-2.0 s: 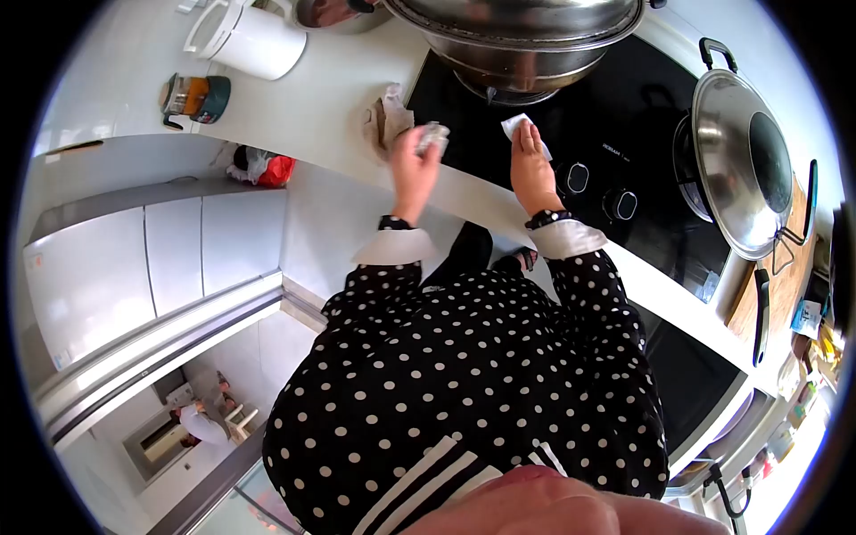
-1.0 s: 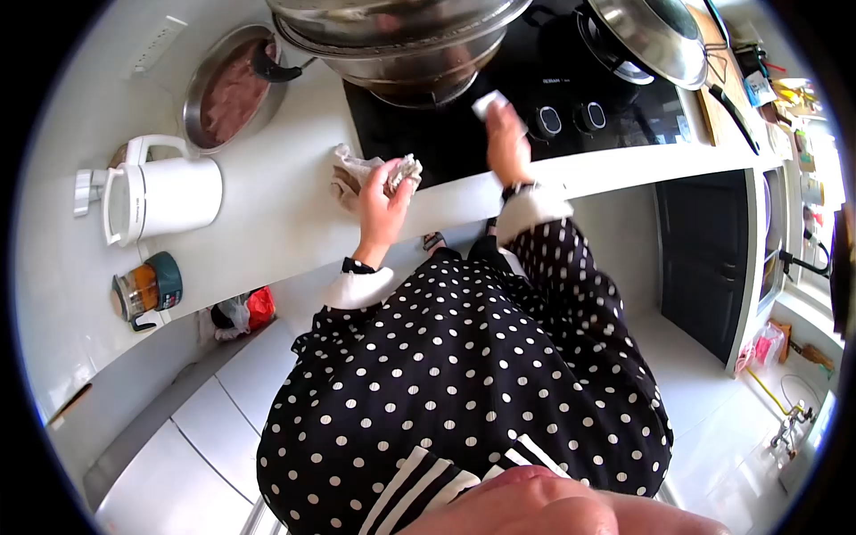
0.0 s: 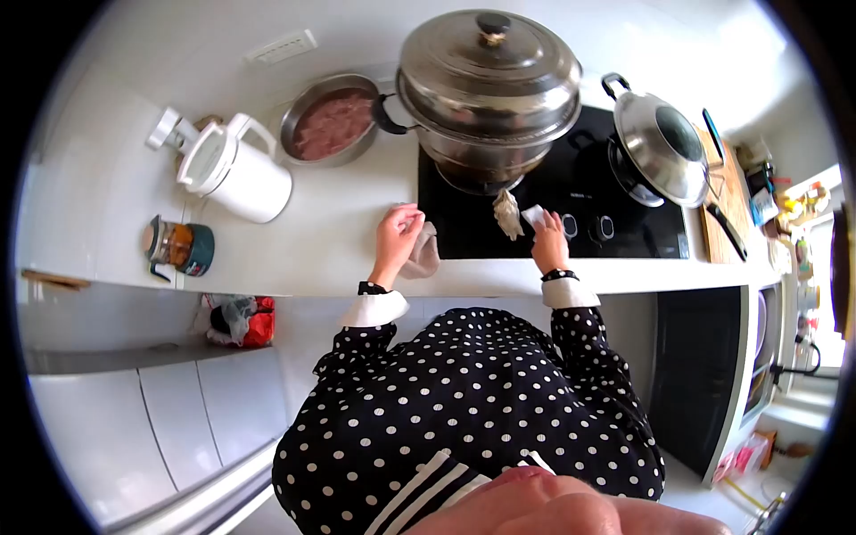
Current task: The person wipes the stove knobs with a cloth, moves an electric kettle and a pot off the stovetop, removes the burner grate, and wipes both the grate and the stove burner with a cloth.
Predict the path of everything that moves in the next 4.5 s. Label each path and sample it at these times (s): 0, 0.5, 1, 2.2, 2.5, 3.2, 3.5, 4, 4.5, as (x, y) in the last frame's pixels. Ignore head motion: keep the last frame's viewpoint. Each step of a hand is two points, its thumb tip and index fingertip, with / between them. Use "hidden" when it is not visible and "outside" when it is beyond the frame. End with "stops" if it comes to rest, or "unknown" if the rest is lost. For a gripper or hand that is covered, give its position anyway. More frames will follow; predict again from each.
white electric kettle: (238, 171) (238, 171) (238, 171) (236, 166) (234, 164) (225, 164) (227, 165) (213, 153) (213, 153)
left hand: (421, 216)/(418, 213) (341, 181)/(345, 182) (331, 151)/(339, 149) (276, 191)/(236, 215) (275, 191)/(233, 213) (267, 189)/(227, 207) (268, 195)/(230, 208) (289, 193)/(281, 185) (384, 102)/(395, 109)
right hand: (541, 236)/(536, 221) (575, 214)/(577, 210) (596, 197)/(597, 192) (256, 127)/(256, 123) (258, 128)/(256, 123) (249, 131)/(252, 123) (257, 140)/(262, 123) (544, 89)/(535, 108) (563, 54)/(560, 59)

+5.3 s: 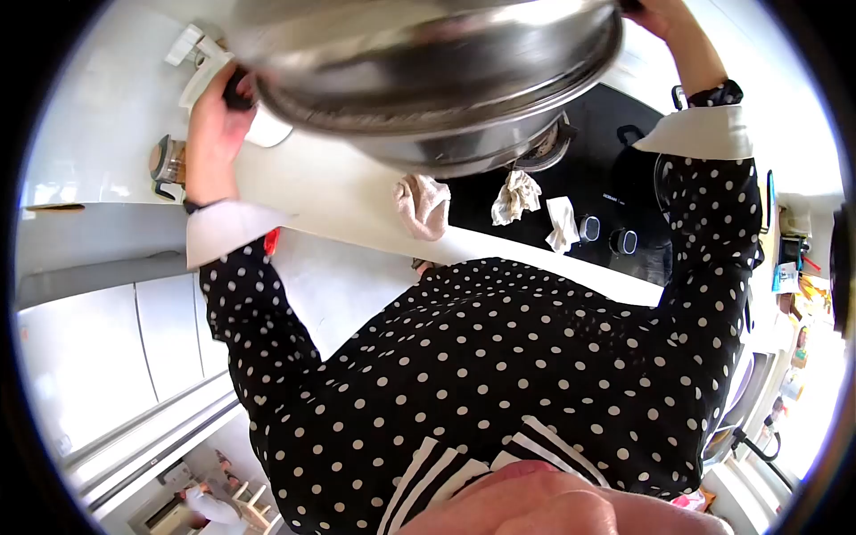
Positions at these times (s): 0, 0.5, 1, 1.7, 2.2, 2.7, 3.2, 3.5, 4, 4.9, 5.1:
large steel steamer pot with lid: (435, 74) (276, 181) (281, 187) (287, 156) stops
black ring burner grate: (548, 144) (548, 144) (548, 144) (548, 144) (548, 144) (548, 144) (548, 144) (548, 144) (535, 118) (537, 110) (536, 110)
crumpled soiled wipe: (515, 197) (515, 197) (515, 197) (515, 197) (515, 197) (515, 197) (516, 196) (533, 201) (533, 195) (546, 149) (526, 158)
beige dishcloth: (423, 206) (423, 206) (423, 206) (423, 206) (423, 206) (430, 201) (412, 215) (416, 220) (401, 207) stops
left hand: (227, 67)/(236, 68) (185, 237)/(197, 228) (207, 225)/(218, 220) (214, 186)/(225, 180) (191, 218)/(195, 215) (432, 199)/(426, 182) (411, 195)/(400, 182) (427, 185)/(413, 170) (520, 165)/(506, 167) stops
right hand: outside (364, 88)/(364, 96) (355, 115)/(358, 119) (359, 93)/(357, 96) (469, 192)/(471, 186) (554, 223)/(553, 220) (525, 215)/(531, 196) (536, 206)/(533, 193) (542, 205)/(538, 187) (548, 164)/(548, 149) (537, 175)/(538, 156)

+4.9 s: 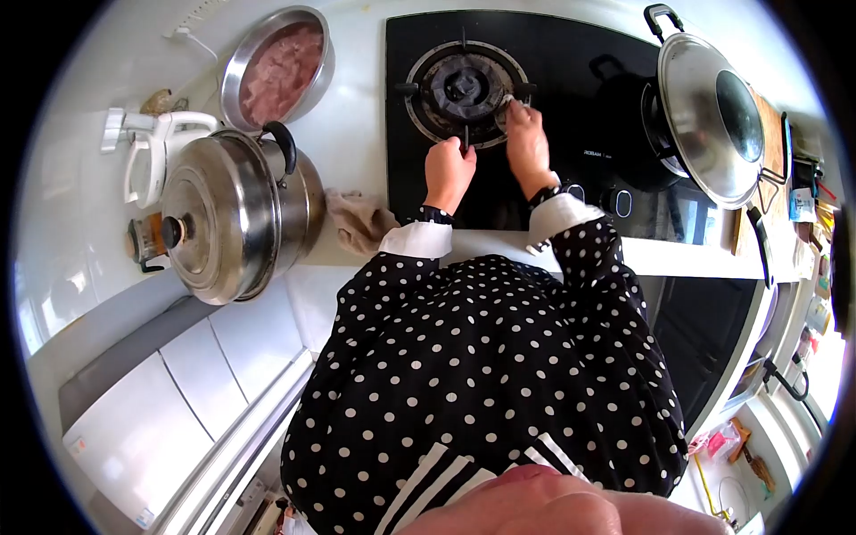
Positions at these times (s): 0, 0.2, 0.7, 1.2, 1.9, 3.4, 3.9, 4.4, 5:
black ring burner grate: (465, 91) (466, 90) (465, 92) (465, 90) (456, 66) (403, 150) (430, 195) (420, 190) (396, 163)
crumpled soiled wipe: (504, 114) (482, 132) (507, 109) (509, 159) (498, 93) (494, 141) (489, 184) stops
left hand: (473, 148)/(461, 155) (472, 147)/(460, 154) (473, 148)/(462, 154) (471, 139)/(461, 150) (430, 80)/(429, 100) (364, 225)/(382, 236) (396, 262)/(396, 275) (397, 260)/(396, 252) (370, 227)/(371, 224)
right hand: (509, 133)/(506, 115) (498, 149)/(495, 127) (507, 132)/(504, 113) (517, 163)/(516, 155) (514, 87)/(496, 83) (513, 144)/(503, 135) (481, 164)/(471, 173) (462, 184)/(462, 180) (425, 162)/(426, 160)

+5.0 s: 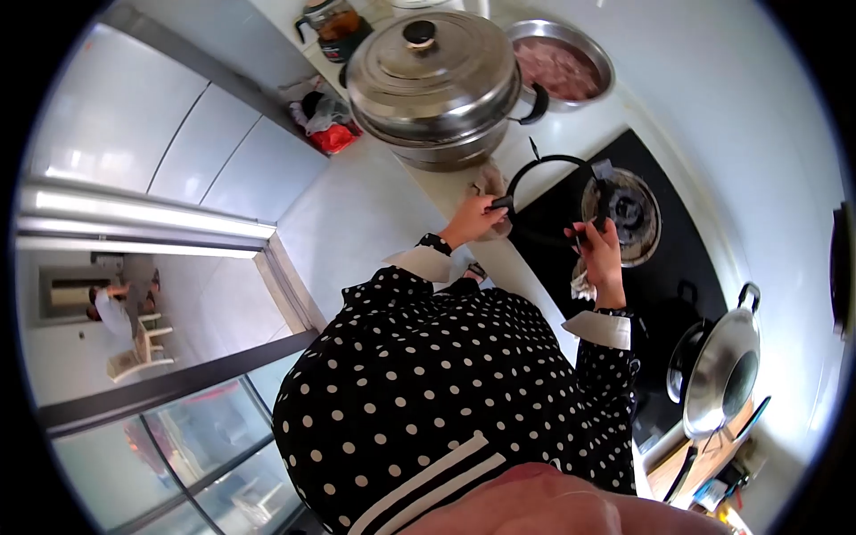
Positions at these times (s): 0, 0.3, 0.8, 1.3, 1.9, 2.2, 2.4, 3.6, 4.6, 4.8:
black ring burner grate: (555, 201) (552, 192) (560, 232) (516, 257) (376, 265) (317, 241) (304, 199) (345, 80) (360, 72) (356, 79)
left hand: (505, 212)/(503, 211) (509, 205)/(504, 198) (512, 252)/(513, 241) (468, 270)/(474, 266) (352, 272)/(357, 269) (303, 256)/(306, 253) (289, 211)/(293, 211) (330, 95)/(333, 95) (352, 95)/(350, 103) (345, 101)/(348, 110)
right hand: (589, 223)/(589, 222) (588, 212)/(590, 210) (600, 259)/(598, 254) (563, 271)/(562, 269) (432, 288)/(437, 283) (367, 253)/(375, 250) (348, 207)/(358, 207) (387, 92)/(384, 94) (342, 137)/(357, 134) (363, 144)/(361, 147)

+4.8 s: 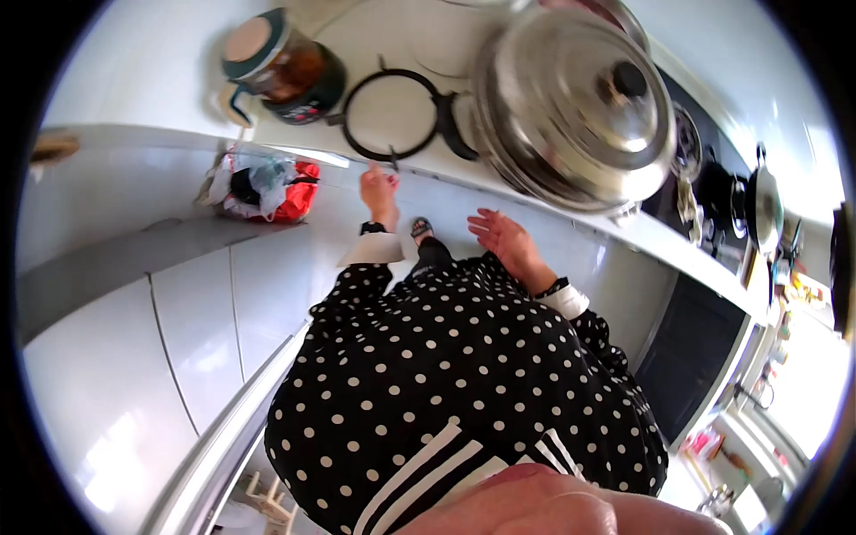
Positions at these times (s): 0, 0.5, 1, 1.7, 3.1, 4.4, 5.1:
crumpled soiled wipe: (687, 203) (687, 203) (688, 199) (677, 112) stops
left hand: (373, 162)/(383, 171) (611, 256)/(607, 245) (666, 217)/(669, 196) (681, 202)/(684, 184) stops
right hand: (500, 211)/(480, 210) (659, 266)/(650, 261) (694, 225)/(701, 214) (701, 127)/(695, 115) (695, 130)/(691, 124) (691, 123)/(688, 120) (691, 119)/(684, 114)

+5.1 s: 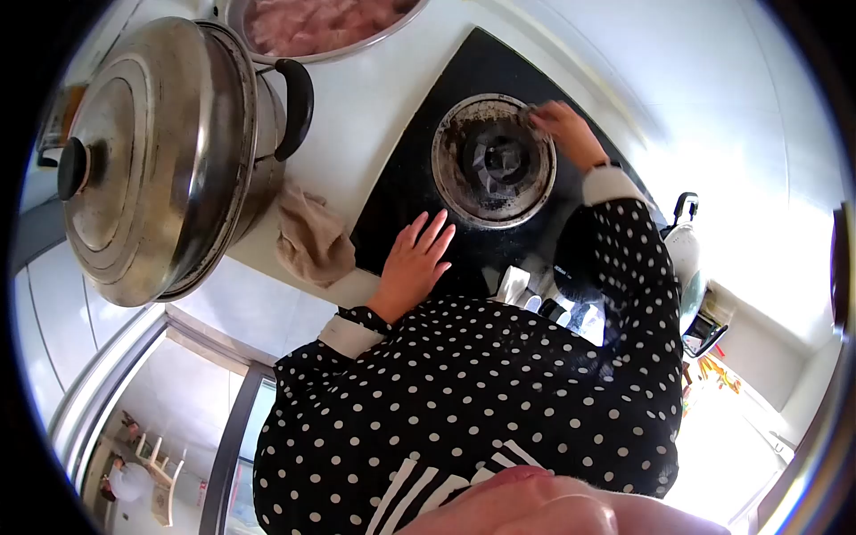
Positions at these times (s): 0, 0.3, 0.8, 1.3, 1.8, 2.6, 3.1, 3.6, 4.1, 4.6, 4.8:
crumpled soiled wipe: (532, 120) (544, 132) (542, 139) (461, 213) (457, 180) (467, 136) (472, 133) (472, 116) (467, 182) (481, 205) (512, 223)
left hand: (446, 265)/(453, 227) (445, 266)/(454, 229) (446, 266)/(454, 229) (444, 256)/(443, 222) (454, 199)/(457, 187) (457, 161)/(447, 162) (469, 154)/(462, 151) (463, 124)/(457, 124) (456, 184)/(457, 182) (471, 207)/(466, 206) (501, 228)/(499, 227)
right hand: (544, 128)/(529, 118) (553, 131)/(540, 124) (548, 154)/(533, 139) (469, 220)/(473, 206) (478, 279)/(474, 259) (502, 296)/(493, 283) (501, 300)/(492, 287) (505, 296)/(495, 283) (504, 308)/(495, 294) (506, 317)/(498, 305) (510, 320)/(502, 307)

